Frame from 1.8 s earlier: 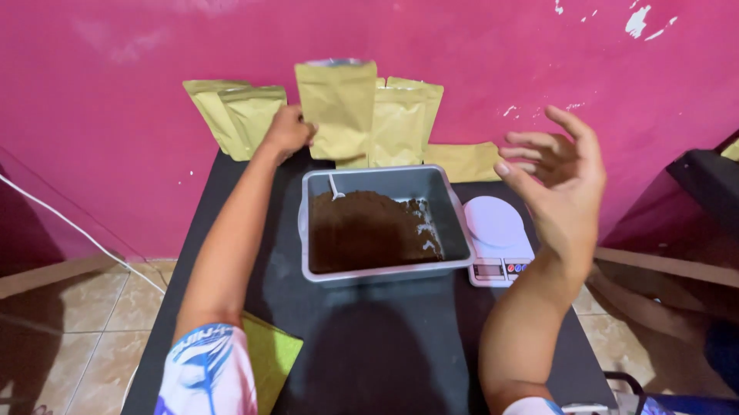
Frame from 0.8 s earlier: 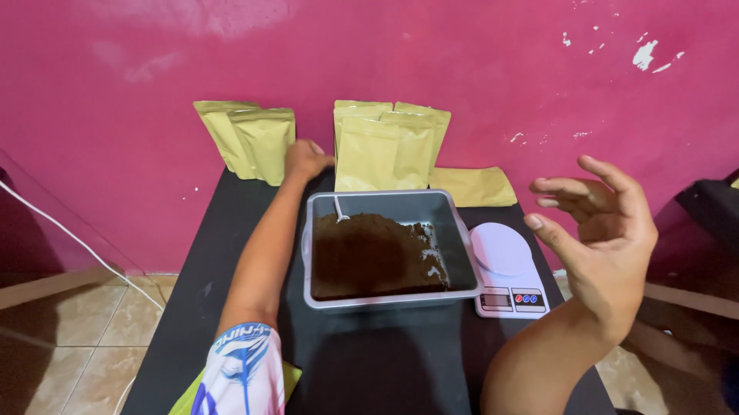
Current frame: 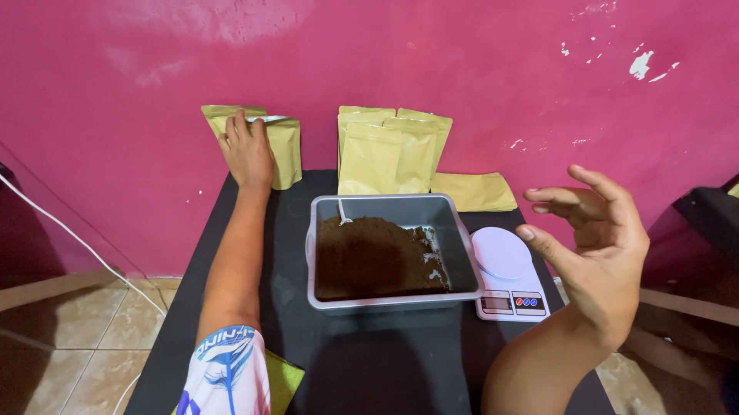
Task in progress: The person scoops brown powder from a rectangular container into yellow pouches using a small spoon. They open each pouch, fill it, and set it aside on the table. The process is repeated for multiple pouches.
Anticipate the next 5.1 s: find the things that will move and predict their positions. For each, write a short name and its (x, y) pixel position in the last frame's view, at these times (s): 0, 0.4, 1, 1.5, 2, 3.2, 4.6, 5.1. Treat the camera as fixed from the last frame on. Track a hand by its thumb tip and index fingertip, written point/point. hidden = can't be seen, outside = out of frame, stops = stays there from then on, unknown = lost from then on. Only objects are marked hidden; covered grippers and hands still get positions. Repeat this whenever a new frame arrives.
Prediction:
yellow stand-up pouch: (281, 152) (265, 140) (441, 356) (388, 360) (463, 396) (423, 354) (399, 223) (464, 193)
left hand: (256, 138)/(257, 124) (241, 100)/(233, 99) (409, 244)/(410, 240) (421, 283)/(424, 288) (429, 311)/(430, 319) (421, 282)/(412, 289) (349, 191)/(342, 192) (387, 210)/(374, 197)
right hand: (521, 231)/(572, 170) (506, 244)/(545, 183) (440, 276)/(420, 255) (448, 273)/(445, 301) (452, 310)/(451, 332) (420, 307)/(444, 299) (423, 267)/(418, 202) (489, 197)/(524, 172)

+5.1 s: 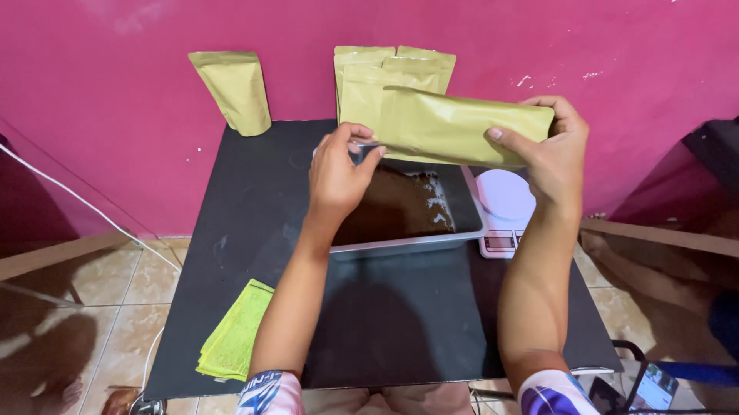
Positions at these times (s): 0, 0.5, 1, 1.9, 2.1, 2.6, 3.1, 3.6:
yellow stand-up pouch: (460, 129) (450, 183) (435, 155) (407, 148) (402, 144) (407, 146) (415, 131) (417, 134)
left hand: (382, 153)/(368, 139) (432, 213)/(437, 172) (427, 181)/(425, 155) (427, 169)/(403, 145) (425, 163)/(400, 139) (422, 167)/(401, 135) (377, 149)/(374, 142) (379, 154)/(377, 145)
right hand: (486, 134)/(523, 105) (445, 193)/(456, 140) (427, 163)/(464, 99) (431, 160)/(464, 96) (438, 172)/(438, 140) (432, 164)/(434, 174) (440, 152)/(442, 163) (443, 154)/(444, 162)

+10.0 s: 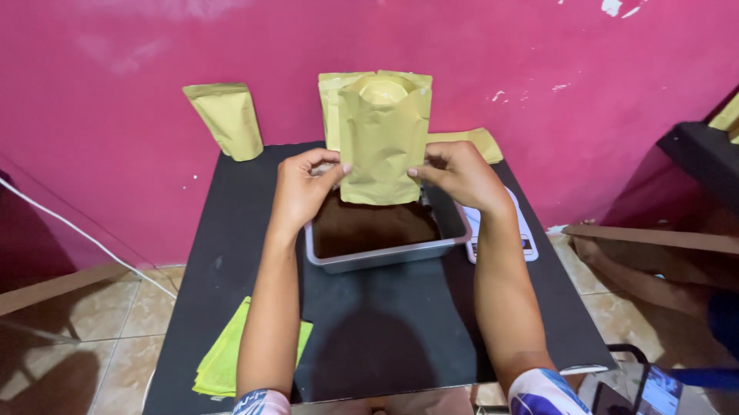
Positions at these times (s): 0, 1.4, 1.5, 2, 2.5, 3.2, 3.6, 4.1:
yellow stand-up pouch: (383, 138) (378, 151) (379, 155) (385, 173) (384, 173) (391, 156) (392, 165) (380, 129)
left hand: (345, 169)/(345, 160) (356, 189)/(351, 172) (348, 175)/(339, 152) (361, 167)/(355, 154) (358, 165)/(354, 159) (358, 166)/(354, 161) (367, 170)/(361, 163) (354, 170)/(348, 160)
right hand: (412, 174)/(416, 174) (403, 184)/(400, 179) (409, 183)/(406, 179) (421, 158)/(423, 148) (426, 162)/(428, 162) (424, 162)/(428, 148) (411, 172)/(415, 167) (412, 175)/(412, 168)

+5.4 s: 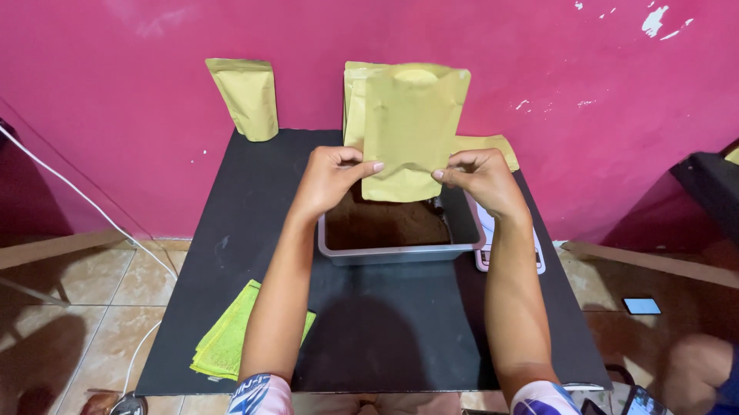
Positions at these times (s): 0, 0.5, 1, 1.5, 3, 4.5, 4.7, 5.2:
yellow stand-up pouch: (411, 131) (394, 141) (402, 153) (429, 116) (424, 114) (427, 108) stops
yellow stand-up pouch: (246, 99) (246, 99) (246, 99) (246, 99) (246, 99) (256, 100) (258, 103) (278, 109)
left hand: (375, 167)/(373, 163) (397, 175)/(391, 161) (404, 182)/(394, 161) (360, 158)/(371, 122) (385, 109)/(378, 93) (229, 92)/(226, 75) (225, 67)/(225, 74) (218, 43)/(218, 45)
right hand: (435, 176)/(437, 168) (434, 171)/(434, 169) (419, 190)/(419, 172) (436, 159)/(479, 109) (644, 168)/(720, 117) (590, 173)/(623, 132) (582, 177)/(612, 132) (527, 202)/(550, 158)

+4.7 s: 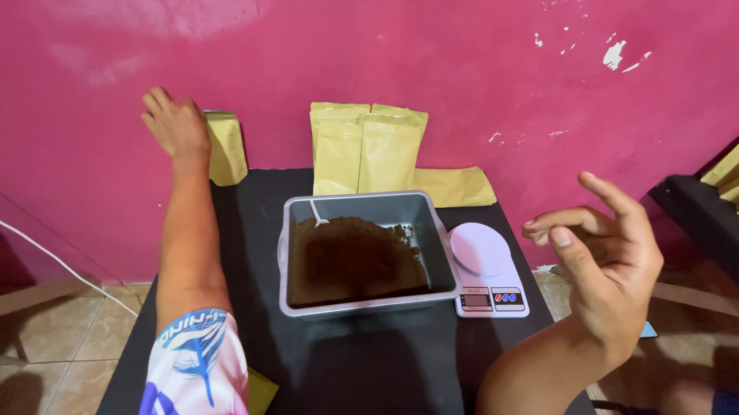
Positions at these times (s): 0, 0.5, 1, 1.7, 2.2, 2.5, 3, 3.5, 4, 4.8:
yellow stand-up pouch: (223, 146) (193, 181) outside (406, 409) (421, 408) (402, 379) (333, 251) (359, 194) (412, 184) (434, 219)
left hand: (190, 110)/(190, 117) (144, 100)/(147, 102) (380, 365)/(388, 350) (400, 314)/(404, 312) (400, 320)/(397, 312) (388, 293)/(389, 287) (329, 210)/(335, 199) (284, 183)/(266, 164) (390, 285)/(309, 139) (380, 223)/(346, 159)
right hand: (558, 228)/(586, 178) (501, 260)/(521, 211) (423, 363)/(399, 349) (436, 294)/(420, 324) (418, 303)/(421, 327) (426, 266)/(436, 285) (404, 263)/(374, 180) (423, 214)/(443, 161) (467, 172)/(450, 162) (466, 223)/(483, 174)

